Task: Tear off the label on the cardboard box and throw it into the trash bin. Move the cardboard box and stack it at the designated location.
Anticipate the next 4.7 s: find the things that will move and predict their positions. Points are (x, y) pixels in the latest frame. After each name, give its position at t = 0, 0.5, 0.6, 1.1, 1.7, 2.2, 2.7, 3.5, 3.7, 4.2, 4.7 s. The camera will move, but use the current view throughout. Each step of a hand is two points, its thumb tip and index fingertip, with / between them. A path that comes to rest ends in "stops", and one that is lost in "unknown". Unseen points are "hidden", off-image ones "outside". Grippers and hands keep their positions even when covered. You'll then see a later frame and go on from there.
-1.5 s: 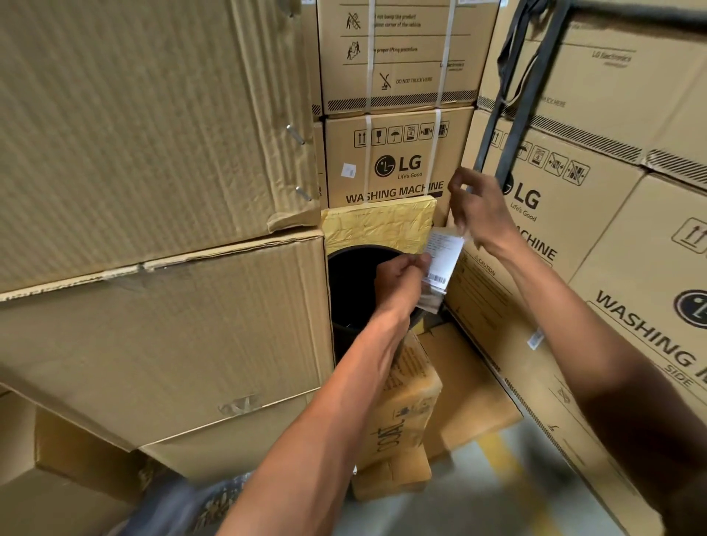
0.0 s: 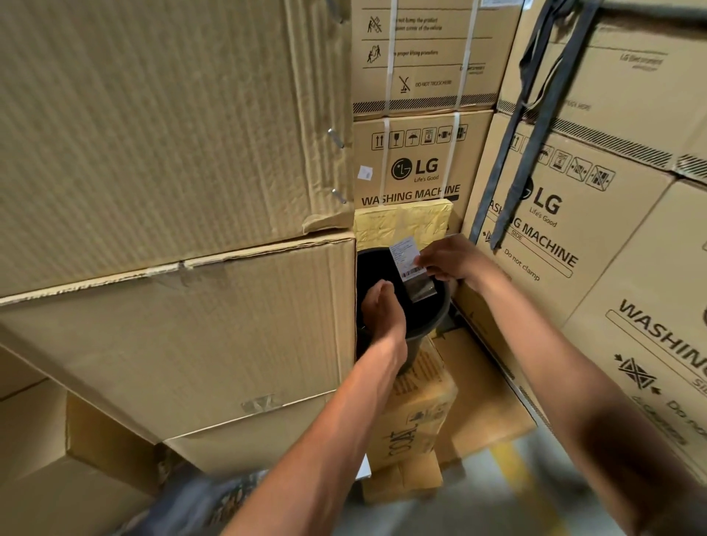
brown cardboard box with tape patch: (66, 459) (66, 459) (66, 459) (66, 459) (66, 459) outside outside outside outside outside outside
left hand: (388, 286)/(397, 285) (386, 312)/(393, 300) (386, 314)/(394, 303) (400, 372)/(413, 364) outside outside outside outside outside outside outside
right hand: (416, 262)/(422, 265) (405, 283)/(408, 288) (407, 286)/(405, 289) (402, 332)/(395, 329) outside outside/(67, 447) outside/(33, 457) outside outside outside outside

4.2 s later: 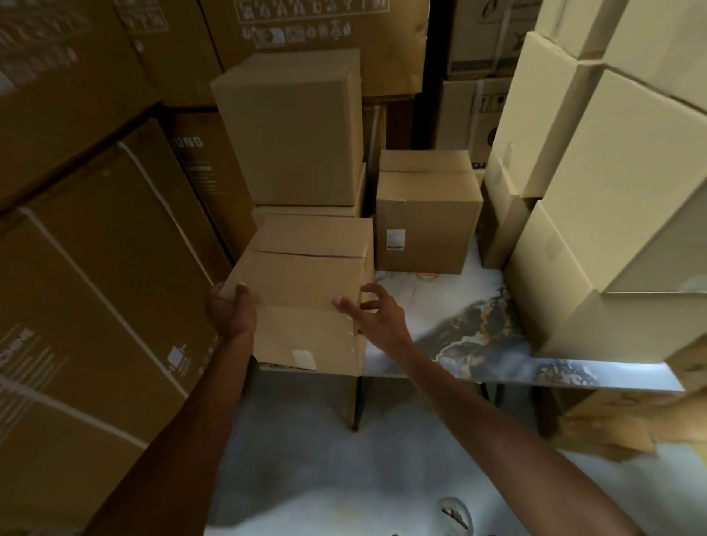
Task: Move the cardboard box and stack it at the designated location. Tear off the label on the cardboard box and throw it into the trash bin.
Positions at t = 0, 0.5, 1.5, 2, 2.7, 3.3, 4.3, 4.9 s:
brown cardboard box with tape patch: (307, 291) (291, 288) stops
brown cardboard box: (426, 210) (426, 210) (435, 198) (439, 211) (462, 275) (465, 289) (466, 282) (465, 281)
white barcode label with tape: (395, 239) (395, 239) (395, 239) (395, 239) (395, 239) (395, 239) (428, 338) (431, 339)
left hand: (241, 283)/(222, 285) (407, 241)/(395, 222) (403, 184)/(381, 175) (415, 210)/(401, 204) (443, 282)/(425, 273) (429, 300)/(438, 287) (426, 284)/(445, 279) (425, 287)/(445, 279)
right hand: (337, 296)/(360, 288) (426, 256)/(420, 268) (471, 187)/(481, 183) (480, 205)/(490, 191) (518, 269)/(530, 253) (518, 298)/(521, 280) (462, 308)/(461, 303) (461, 309)/(460, 307)

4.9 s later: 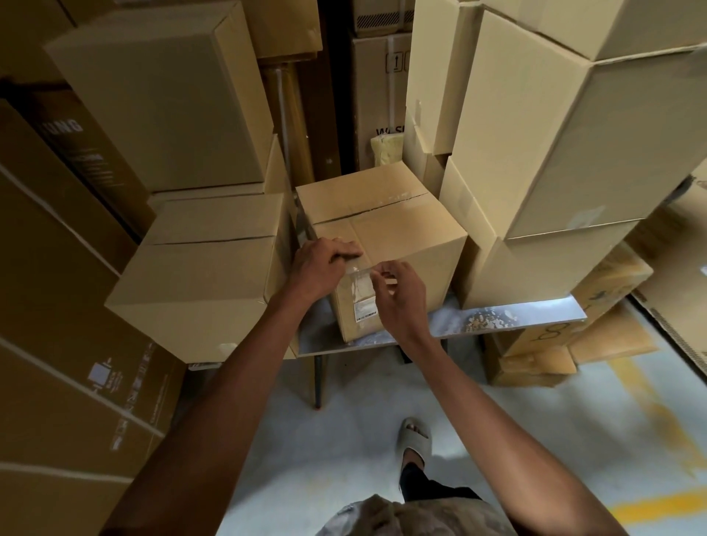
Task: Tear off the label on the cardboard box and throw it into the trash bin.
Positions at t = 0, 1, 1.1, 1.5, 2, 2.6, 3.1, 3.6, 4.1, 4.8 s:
white barcode label with tape: (366, 308) (360, 312) (360, 313) (363, 326) (372, 323) (365, 322) (371, 333) (387, 368) (401, 348) (567, 327)
left hand: (339, 257)/(359, 246) (339, 280)/(358, 252) (341, 281)/(360, 253) (340, 279)/(359, 252) (334, 294)/(354, 274) (365, 327)/(361, 319) (374, 333)/(367, 336) (384, 364)/(376, 360) (395, 344)/(387, 344) (536, 342)/(543, 361)
right hand: (376, 274)/(375, 273) (374, 289)/(374, 280) (372, 292)/(373, 281) (355, 324)/(357, 309) (392, 329)/(396, 291) (382, 289)/(373, 259) (392, 278)/(368, 246) (404, 286)/(384, 276) (410, 348)/(400, 337) (568, 324)/(566, 319)

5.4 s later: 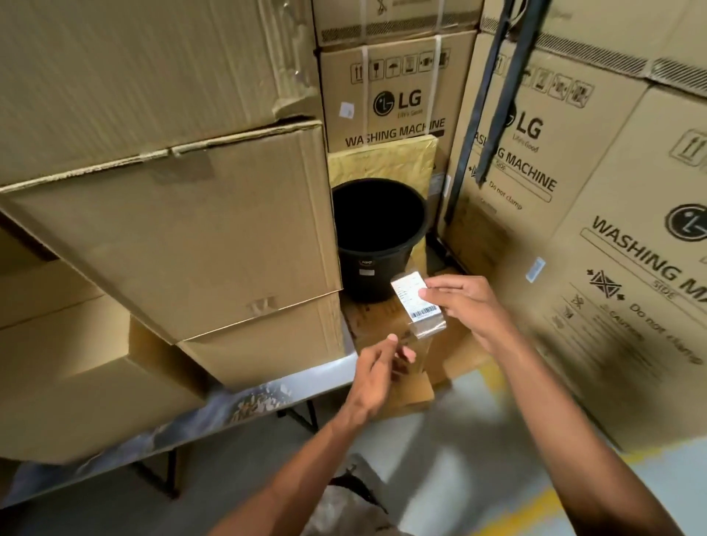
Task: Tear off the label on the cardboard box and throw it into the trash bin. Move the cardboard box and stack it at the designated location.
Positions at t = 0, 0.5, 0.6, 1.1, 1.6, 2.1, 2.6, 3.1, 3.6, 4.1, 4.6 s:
brown cardboard box: (88, 376) (88, 376) (88, 376) (88, 376) (88, 376) (88, 376) (88, 376) (88, 376) (88, 376) (74, 354) (78, 351)
white barcode label with tape: (416, 298) (381, 203) (378, 209) (382, 220) (386, 208) hidden hidden hidden hidden hidden hidden
left hand: (391, 337)/(412, 364) (424, 266)/(443, 285) (422, 268)/(441, 286) (410, 263)/(432, 280) (404, 252)/(427, 269) (398, 247)/(421, 261) (386, 265)/(408, 279) (315, 360)/(345, 368) (51, 469)/(102, 463) outside outside
right hand: (419, 295)/(421, 282) (388, 192)/(388, 191) (387, 203)/(386, 200) (398, 219)/(395, 225) (391, 210)/(394, 217) (379, 194)/(382, 195) (399, 215)/(393, 228) (338, 326)/(336, 348) (133, 414)/(124, 423) (49, 381)/(135, 346) (54, 373)/(142, 345)

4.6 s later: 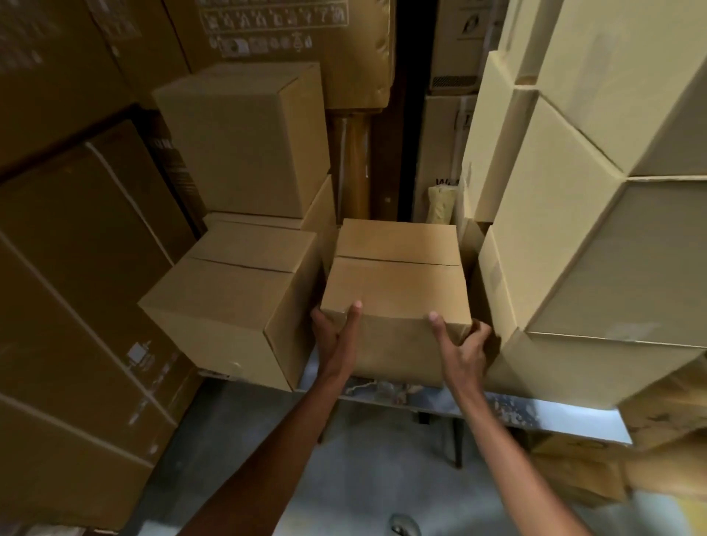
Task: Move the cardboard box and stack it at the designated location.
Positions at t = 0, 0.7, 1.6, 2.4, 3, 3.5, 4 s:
brown cardboard box with tape patch: (237, 301) (237, 301) (237, 301) (237, 301) (224, 345) (241, 338) (236, 338)
brown cardboard box: (395, 301) (390, 227) (176, 235) (192, 221) (207, 216) (225, 209) (219, 208)
left hand: (363, 299)/(329, 298) (300, 228)/(269, 207) (49, 196)/(17, 180) (121, 252)/(65, 179) (195, 400)/(200, 335) (217, 384)/(219, 321) (190, 331)/(140, 280)
right hand: (432, 315)/(472, 318) (425, 259)/(491, 267) (146, 239)/(233, 218) (173, 263)/(150, 178) (236, 397)/(228, 343) (249, 384)/(244, 333) (236, 322)/(284, 285)

